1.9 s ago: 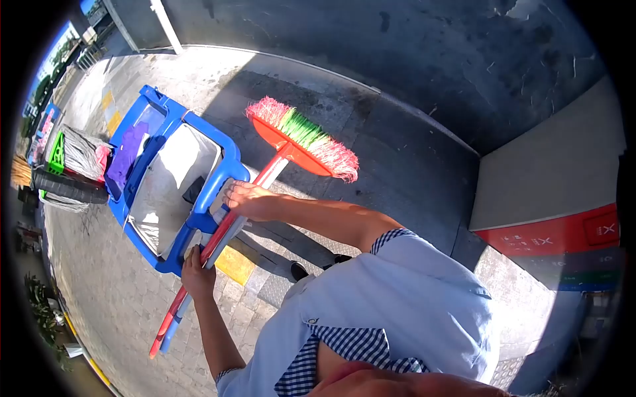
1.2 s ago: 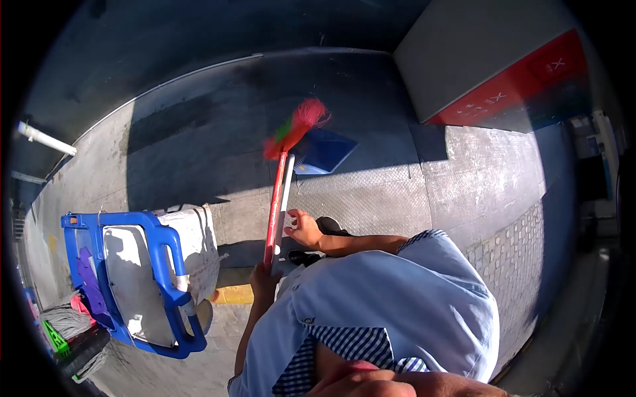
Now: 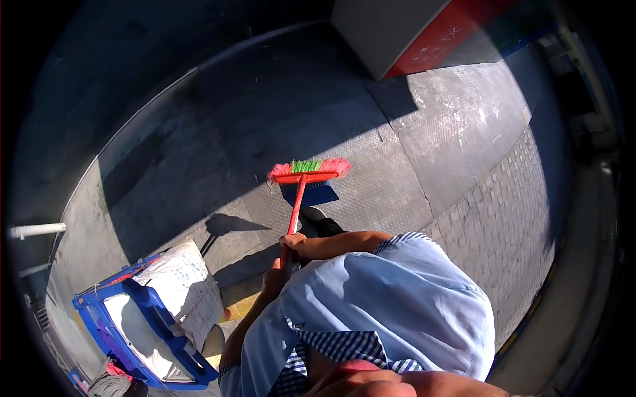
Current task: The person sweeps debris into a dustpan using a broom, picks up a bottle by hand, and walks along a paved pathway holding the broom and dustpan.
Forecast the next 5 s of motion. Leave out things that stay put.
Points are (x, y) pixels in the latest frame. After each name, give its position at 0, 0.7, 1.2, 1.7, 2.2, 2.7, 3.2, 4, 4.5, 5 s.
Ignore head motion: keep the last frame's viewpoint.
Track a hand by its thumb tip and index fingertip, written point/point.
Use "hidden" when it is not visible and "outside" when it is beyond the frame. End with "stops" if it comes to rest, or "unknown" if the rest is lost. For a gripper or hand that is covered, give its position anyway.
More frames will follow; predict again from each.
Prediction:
red broom with pink and green bristles: (297, 206) (301, 199) (310, 163) (322, 154) (357, 89) (355, 175) (343, 168) (308, 196) (287, 177) (279, 164)
blue long-handled dustpan: (314, 195) (282, 219) (268, 241) (265, 247) (259, 247) (257, 238) (263, 223) (240, 219) (236, 216) (232, 213)
left hand: (290, 271)/(278, 267) (284, 287)/(278, 283) (273, 293)/(269, 282) (267, 296)/(263, 285) (263, 291)/(258, 285) (255, 284)/(256, 281) (261, 274)/(264, 276) (242, 252)/(249, 248) (240, 249)/(246, 247) (239, 246)/(248, 245)
right hand: (282, 243)/(284, 246) (291, 219)/(293, 220) (301, 178)/(302, 180) (326, 135)/(327, 140) (361, 61)/(361, 70) (379, 186)/(379, 183) (353, 196)/(358, 199) (333, 212)/(337, 211) (306, 193)/(310, 192) (292, 177)/(295, 174)

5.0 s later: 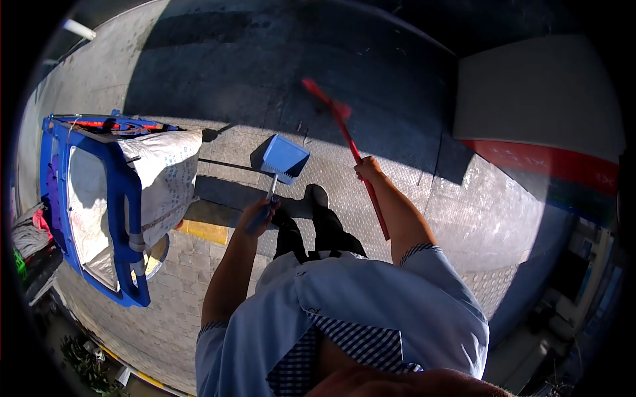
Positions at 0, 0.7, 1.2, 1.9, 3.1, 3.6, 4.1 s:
red broom with pink and green bristles: (352, 147) (338, 158) (313, 179) (333, 183) (438, 131) (472, 95) (492, 82)
blue long-handled dustpan: (284, 160) (279, 156) (273, 164) (301, 167) (410, 53) (451, 34) (475, 30)
left hand: (265, 198)/(274, 203) (265, 198)/(271, 202) (265, 200)/(270, 204) (275, 201)/(281, 205) (358, 59)/(361, 66) (422, 29)/(420, 33) (463, 25)/(462, 27)
right hand: (354, 168)/(357, 167) (348, 182)/(348, 182) (341, 211)/(341, 210) (354, 228)/(353, 226) (432, 157)/(432, 160) (469, 114)/(467, 116) (490, 88)/(489, 90)

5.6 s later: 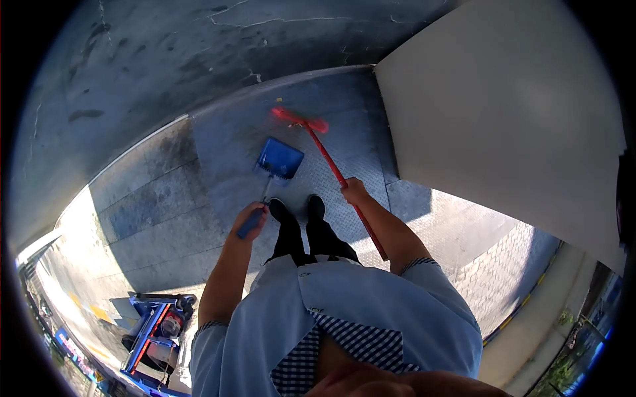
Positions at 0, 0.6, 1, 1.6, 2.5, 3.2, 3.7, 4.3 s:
red broom with pink and green bristles: (329, 161) (311, 176) (308, 181) (309, 178) (266, 200) (287, 135) (281, 131) (270, 155)
blue long-handled dustpan: (279, 160) (266, 166) (269, 170) (251, 185) (227, 200) (219, 169) (225, 153) (228, 160)
left hand: (260, 204)/(262, 207) (257, 200)/(258, 203) (259, 202)/(260, 205) (232, 241)/(234, 245) (216, 245)/(219, 249) (212, 223)/(215, 228) (216, 210)/(219, 215) (220, 211)/(225, 217)
right hand: (343, 189)/(344, 190) (338, 207)/(339, 208) (328, 204)/(330, 204) (329, 207)/(329, 207) (295, 220)/(296, 221) (308, 163)/(309, 163) (310, 151)/(312, 152) (302, 174)/(303, 174)

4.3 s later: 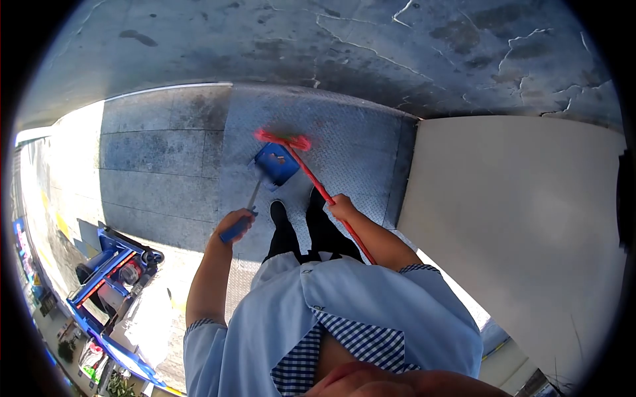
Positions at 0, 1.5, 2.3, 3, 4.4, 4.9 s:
red broom with pink and green bristles: (310, 175) (369, 296) (402, 357) (431, 361) (457, 346) (472, 347)
blue long-handled dustpan: (275, 166) (366, 281) (430, 351) (458, 349) (471, 342) (487, 342)
left hand: (248, 211)/(250, 218) (306, 295)/(302, 297) (419, 347)/(416, 346) (457, 344)/(455, 343) (471, 341)/(470, 342) (485, 342)/(484, 343)
right hand: (332, 205)/(332, 205) (351, 326)/(350, 323) (381, 370)/(380, 368) (415, 369)/(414, 369) (450, 356)/(449, 355) (461, 358)/(460, 358)

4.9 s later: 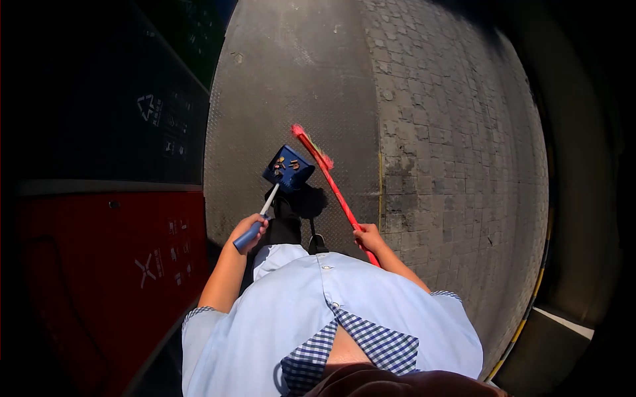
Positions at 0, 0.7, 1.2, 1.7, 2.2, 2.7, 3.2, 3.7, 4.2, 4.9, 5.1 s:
red broom with pink and green bristles: (333, 186) (330, 75) (322, 62) (312, 23) outside (252, 1) (248, 4) (249, 2) outside outside outside
blue long-handled dustpan: (287, 170) (269, 56) (286, 34) (282, 7) outside outside outside outside outside outside outside
left hand: (262, 217)/(264, 221) (253, 83)/(254, 86) (277, 49)/(278, 51) (267, 23)/(269, 25) outside/(236, 1) (217, 4)/(218, 5) (215, 2)/(217, 2) (216, 2)/(216, 3) (223, 1)/(224, 2) outside outside
right hand: (353, 231)/(352, 232) (338, 94)/(339, 97) (332, 72)/(333, 74) (331, 33)/(330, 35) (292, 3)/(292, 5) (263, 2)/(265, 4) (263, 3)/(265, 5) (263, 4)/(263, 5) outside outside outside

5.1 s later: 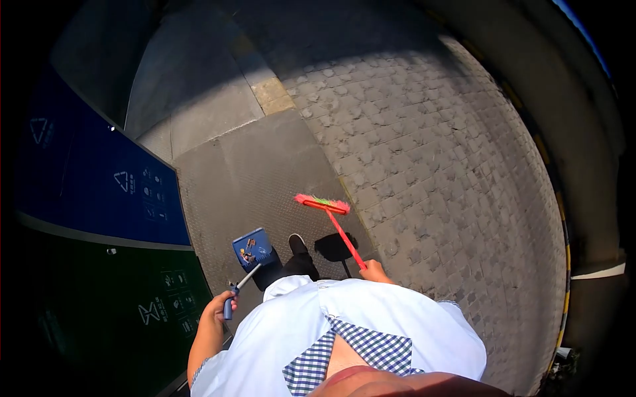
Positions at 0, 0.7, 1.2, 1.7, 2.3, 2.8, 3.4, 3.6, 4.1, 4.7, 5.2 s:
red broom with pink and green bristles: (344, 235) (385, 146) (402, 102) (386, 59) (353, 15) outside outside outside outside outside outside
blue long-handled dustpan: (254, 251) (337, 82) (361, 47) (348, 20) outside outside outside outside outside outside outside
left hand: (232, 291)/(235, 295) (313, 108)/(313, 112) (341, 60)/(342, 64) (339, 28)/(339, 30) (322, 4)/(323, 6) outside outside outside outside outside outside
right hand: (362, 270)/(362, 268) (391, 174)/(392, 175) (406, 119)/(407, 121) (388, 67)/(390, 69) (362, 19)/(362, 21) outside outside outside outside outside outside

